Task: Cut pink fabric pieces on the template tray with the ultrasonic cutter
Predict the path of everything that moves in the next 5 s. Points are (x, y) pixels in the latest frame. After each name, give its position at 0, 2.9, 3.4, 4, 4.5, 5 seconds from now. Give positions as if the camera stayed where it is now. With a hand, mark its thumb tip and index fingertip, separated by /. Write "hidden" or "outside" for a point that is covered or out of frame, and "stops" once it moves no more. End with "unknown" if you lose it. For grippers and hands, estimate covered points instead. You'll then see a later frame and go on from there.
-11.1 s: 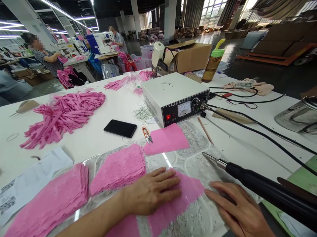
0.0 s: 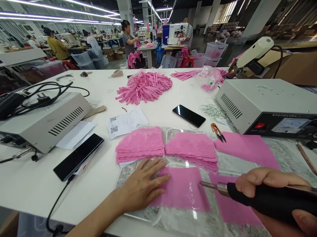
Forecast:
black handheld ultrasonic cutter: (277, 201) (178, 207) (176, 203) (208, 175) (206, 170) (202, 170)
left hand: (162, 189)/(170, 178) (130, 201)/(146, 202) (135, 201)/(147, 200) (157, 197)/(164, 188) (163, 193)/(168, 186) (160, 194)/(165, 188)
right hand: (293, 203)/(270, 183) (175, 208)/(170, 196) (172, 203)/(166, 194) (203, 167)/(197, 162) (195, 162)/(190, 159) (193, 162)/(190, 160)

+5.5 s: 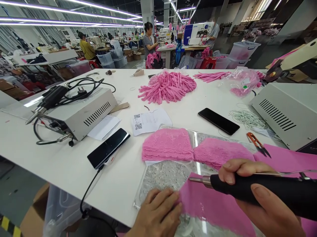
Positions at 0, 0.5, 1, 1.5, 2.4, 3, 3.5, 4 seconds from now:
black handheld ultrasonic cutter: (265, 191) (258, 198) (252, 203) (271, 211) outside outside outside outside
left hand: (178, 212)/(183, 205) (176, 217)/(181, 209) (175, 220)/(180, 213) (174, 219)/(180, 211) (210, 210)/(210, 198) (209, 210)/(208, 199) (208, 208)/(208, 199) (206, 208)/(206, 200)
right hand: (254, 180)/(245, 175) (255, 191)/(244, 182) (253, 197)/(240, 186) (246, 195)/(237, 190) (288, 178)/(277, 172) outside/(307, 175) (303, 177)/(293, 173) outside

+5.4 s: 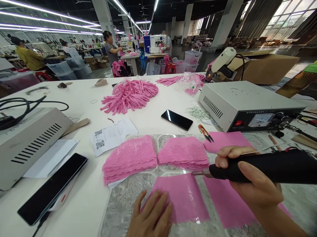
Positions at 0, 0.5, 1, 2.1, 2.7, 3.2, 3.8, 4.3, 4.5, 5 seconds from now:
black handheld ultrasonic cutter: (265, 169) (265, 169) (267, 169) (297, 174) (273, 173) (270, 176) (293, 179) (295, 179) (310, 188) outside
left hand: (170, 213)/(172, 206) (169, 213)/(172, 207) (171, 214)/(173, 207) (190, 198)/(199, 186) (200, 207)/(201, 198) (213, 231)/(207, 217) outside/(209, 220) outside/(209, 221) outside/(210, 225) outside/(212, 227)
right hand: (240, 161)/(234, 158) (248, 161)/(240, 158) (246, 162)/(238, 158) (259, 164)/(252, 159) (249, 162)/(244, 161) (253, 165)/(248, 164) (271, 173)/(259, 169) (268, 173)/(259, 170) (287, 184)/(271, 179) (286, 192)/(274, 189)

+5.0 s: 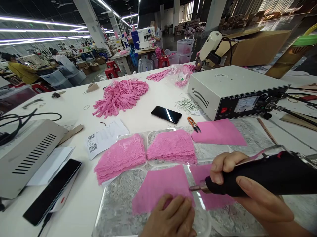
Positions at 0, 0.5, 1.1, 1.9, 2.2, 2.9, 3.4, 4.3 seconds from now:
black handheld ultrasonic cutter: (263, 176) (274, 159) (271, 156) (277, 161) (281, 162) (296, 160) (307, 159) outside
left hand: (198, 227)/(194, 212) (212, 211)/(208, 199) (215, 213)/(213, 201) (218, 218)/(215, 208) (220, 224)/(214, 212) (222, 229)/(214, 213) (197, 190)/(200, 177) (198, 189)/(199, 177)
right hand: (236, 174)/(229, 173) (250, 154)/(241, 151) (241, 153)/(235, 150) (252, 160)/(243, 157) (258, 161)/(246, 159) unknown

